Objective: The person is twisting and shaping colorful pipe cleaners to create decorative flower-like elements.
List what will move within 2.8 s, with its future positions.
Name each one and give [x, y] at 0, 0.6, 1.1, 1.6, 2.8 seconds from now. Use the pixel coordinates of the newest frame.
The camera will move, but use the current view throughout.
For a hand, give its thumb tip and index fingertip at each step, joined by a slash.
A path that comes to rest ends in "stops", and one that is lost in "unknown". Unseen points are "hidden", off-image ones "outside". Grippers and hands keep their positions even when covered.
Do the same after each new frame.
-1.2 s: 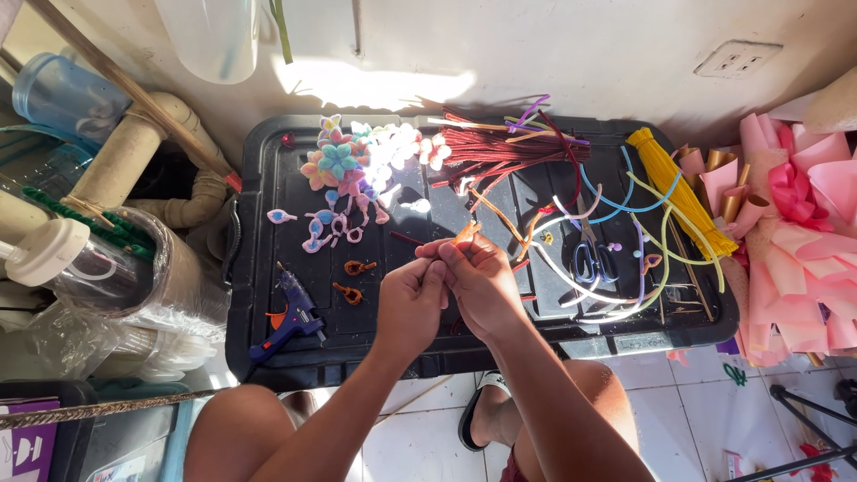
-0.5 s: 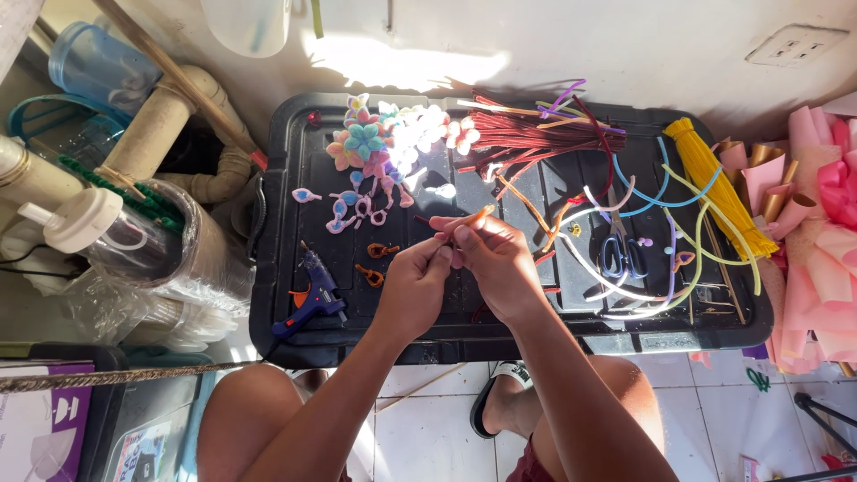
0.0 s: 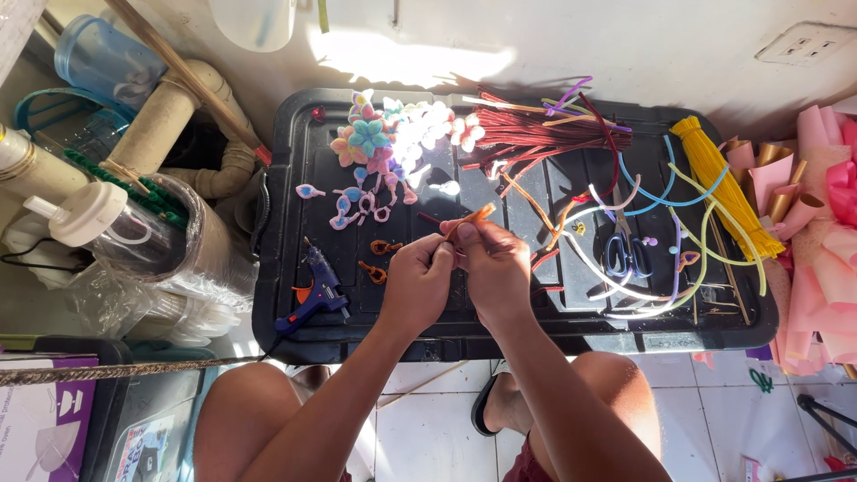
orange pipe cleaner: [467, 222] [444, 245] [426, 229] [435, 252] [427, 312]
left hand: [442, 246]/[460, 267] [441, 263]/[448, 285] [433, 245]/[444, 269] [429, 257]/[435, 281] [426, 329]/[407, 351]
right hand: [463, 222]/[446, 224] [460, 245]/[448, 246] [454, 248]/[436, 244] [455, 289]/[437, 257] [429, 322]/[437, 328]

